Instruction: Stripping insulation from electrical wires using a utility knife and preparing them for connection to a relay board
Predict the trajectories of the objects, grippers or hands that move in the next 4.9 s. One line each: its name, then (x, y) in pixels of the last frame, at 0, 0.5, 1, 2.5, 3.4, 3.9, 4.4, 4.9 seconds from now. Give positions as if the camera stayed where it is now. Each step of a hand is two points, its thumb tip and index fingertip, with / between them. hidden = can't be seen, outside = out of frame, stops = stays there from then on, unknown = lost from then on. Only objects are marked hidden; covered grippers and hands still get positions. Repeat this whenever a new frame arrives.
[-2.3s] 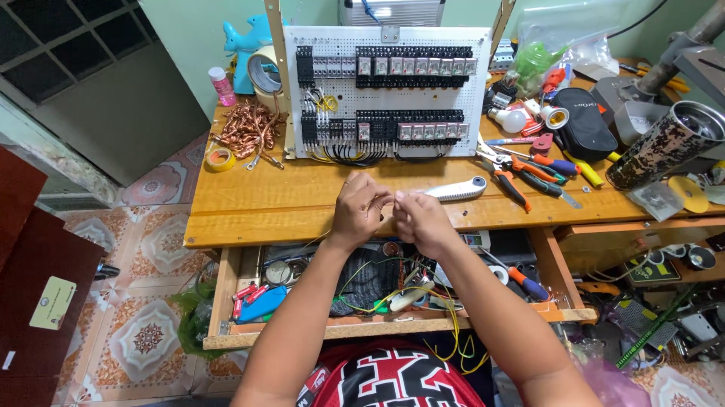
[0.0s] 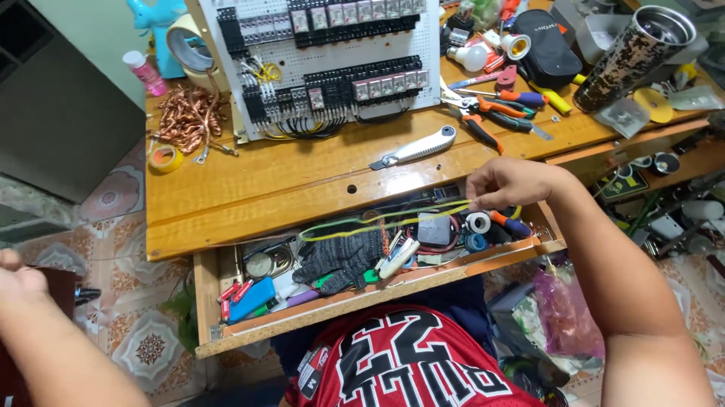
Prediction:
yellow-green electrical wire: (368, 220) (347, 221) (291, 220) (253, 230) (255, 230) (217, 235) (243, 250) (256, 217)
right hand: (472, 209)/(479, 209) (534, 183)/(537, 188) (481, 151)/(486, 155) (503, 186)/(502, 189) (389, 186)/(393, 189) (429, 152)/(426, 161) (386, 180)/(378, 176) (406, 166)/(399, 167)

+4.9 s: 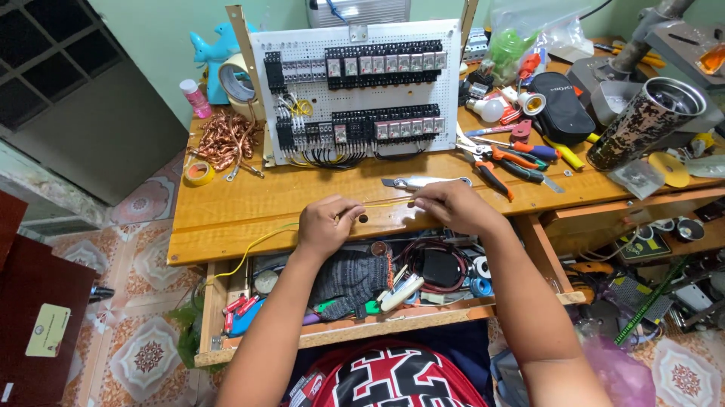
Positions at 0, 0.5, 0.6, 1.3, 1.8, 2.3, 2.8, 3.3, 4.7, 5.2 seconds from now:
yellow-green electrical wire: (272, 234) (284, 231) (283, 231) (271, 230) (254, 232) (243, 228) (262, 226) (262, 224) (270, 235) (255, 223)
orange-handled cutting pliers: (494, 166) (494, 166) (494, 166) (502, 155) (435, 180) (364, 191) (357, 199) (359, 202) (363, 204) (391, 195)
left hand: (361, 207)/(362, 208) (355, 199)/(358, 199) (350, 197)/(354, 196) (339, 186)/(344, 183) (332, 183)/(336, 176) (326, 185)/(329, 181) (337, 189)/(342, 192) (346, 194)/(346, 198) (370, 207)/(341, 226) (339, 193)/(327, 208)
right hand: (416, 201)/(409, 202) (418, 191)/(417, 191) (421, 188)/(418, 187) (494, 163)/(505, 139) (423, 174)/(426, 165) (366, 205)/(354, 162) (361, 216)/(349, 177) (361, 219)/(351, 187) (367, 226)/(358, 187) (398, 212)/(381, 181)

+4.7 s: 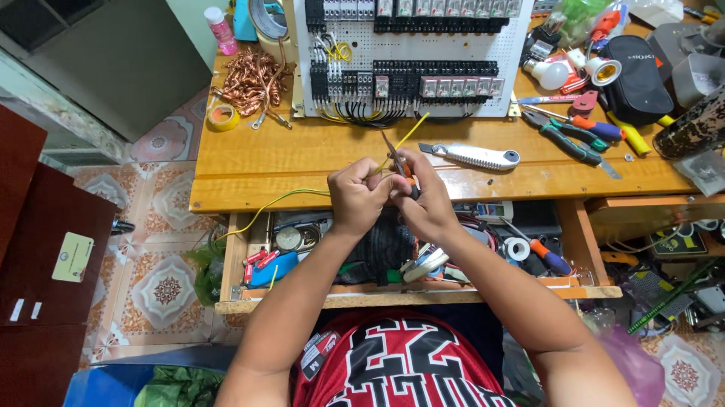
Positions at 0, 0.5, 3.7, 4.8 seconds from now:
yellow-green electrical wire: (297, 192) (282, 177) (301, 160) (278, 172)
orange-handled cutting pliers: (403, 170) (437, 165) (544, 159) (544, 159)
left hand: (408, 173)/(373, 190) (375, 154)/(360, 169) (385, 158)/(377, 164) (385, 167)/(370, 174)
right hand: (400, 192)/(395, 149) (438, 181)/(423, 145) outside (388, 206)/(401, 227)

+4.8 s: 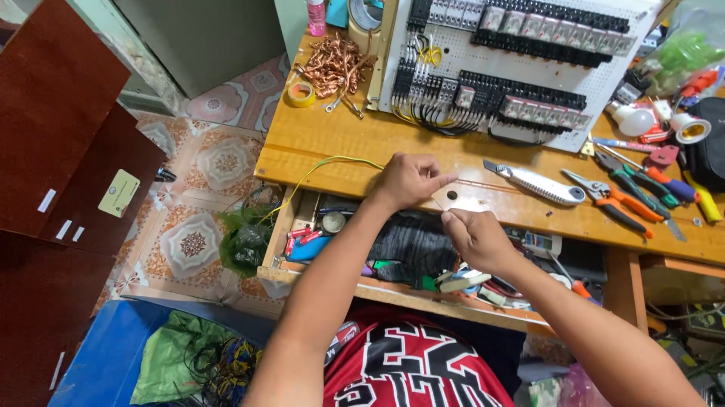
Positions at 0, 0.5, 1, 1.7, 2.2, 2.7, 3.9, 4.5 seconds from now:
yellow-green electrical wire: (346, 158) (353, 160) (337, 176) (125, 264) (187, 224) (349, 232) (318, 220) (317, 218)
short yellow insulation piece: hidden hidden (518, 282) (247, 110) hidden hidden hidden hidden
left hand: (453, 177)/(434, 180) (451, 172)/(432, 177) (430, 169)/(426, 170) (125, 215)/(125, 216) (156, 202)/(154, 201) (230, 174)/(223, 170) (255, 169)/(256, 162) (244, 148)/(249, 137)
right hand: (445, 215)/(452, 238) (452, 233)/(460, 267) (522, 279)/(507, 274) (252, 106)/(263, 108) (194, 247)/(193, 253) (267, 152)/(254, 141) (262, 141)/(259, 134) (257, 147)/(253, 142)

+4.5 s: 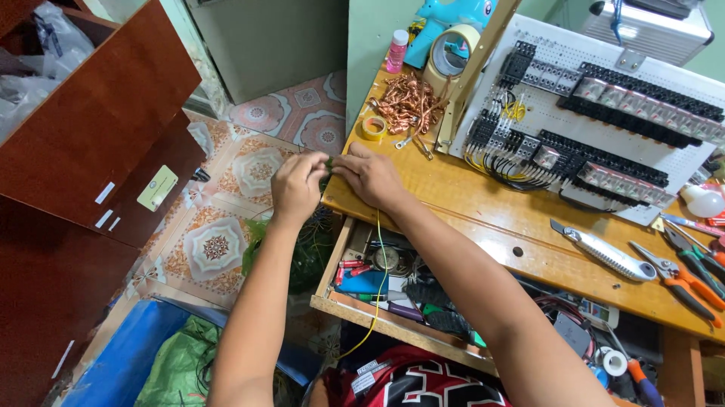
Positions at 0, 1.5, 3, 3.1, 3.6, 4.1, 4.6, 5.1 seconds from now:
yellow-green electrical wire: (382, 246) (375, 250) (399, 267) (395, 195) (524, 238) (559, 262) (569, 260) (574, 263)
left hand: (319, 166)/(327, 156) (328, 164)/(318, 149) (326, 178)/(324, 176) (326, 178)/(324, 175) (326, 178)/(323, 172) (323, 183)/(320, 169) (323, 185)/(327, 171) (546, 294)/(546, 276)
right hand: (336, 168)/(332, 162) (341, 167)/(341, 163) (388, 191)/(382, 197) (418, 198)/(408, 206) (584, 263)/(570, 273) (631, 281)/(639, 290) (635, 285)/(645, 295) (608, 311)/(613, 303)

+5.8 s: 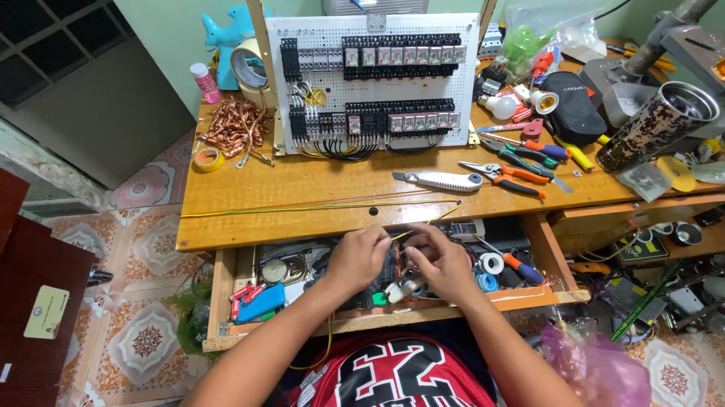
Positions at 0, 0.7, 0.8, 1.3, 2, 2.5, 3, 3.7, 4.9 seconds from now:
yellow-green electrical wire: (413, 203) (428, 202) (428, 203) (401, 204) (408, 203) (398, 204) (413, 204) (251, 253) (246, 254)
white utility knife: (439, 180) (439, 180) (439, 180) (424, 176) (426, 177) (427, 159) (255, 186) (189, 205) hidden
left hand: (387, 243)/(386, 244) (290, 290)/(295, 292) (268, 288)/(270, 286) (196, 306)/(191, 328) (194, 243)/(203, 272) (193, 229)/(196, 261) (207, 228)/(205, 256) (205, 244)/(198, 278) (207, 244)/(200, 280)
right hand: (411, 252)/(409, 226) (471, 185)/(473, 170) (452, 185)/(454, 169) (418, 180)/(425, 167) (424, 187)/(430, 167) (425, 170)/(423, 148) (256, 195)/(244, 182) (186, 209)/(185, 208) (189, 212)/(186, 214)

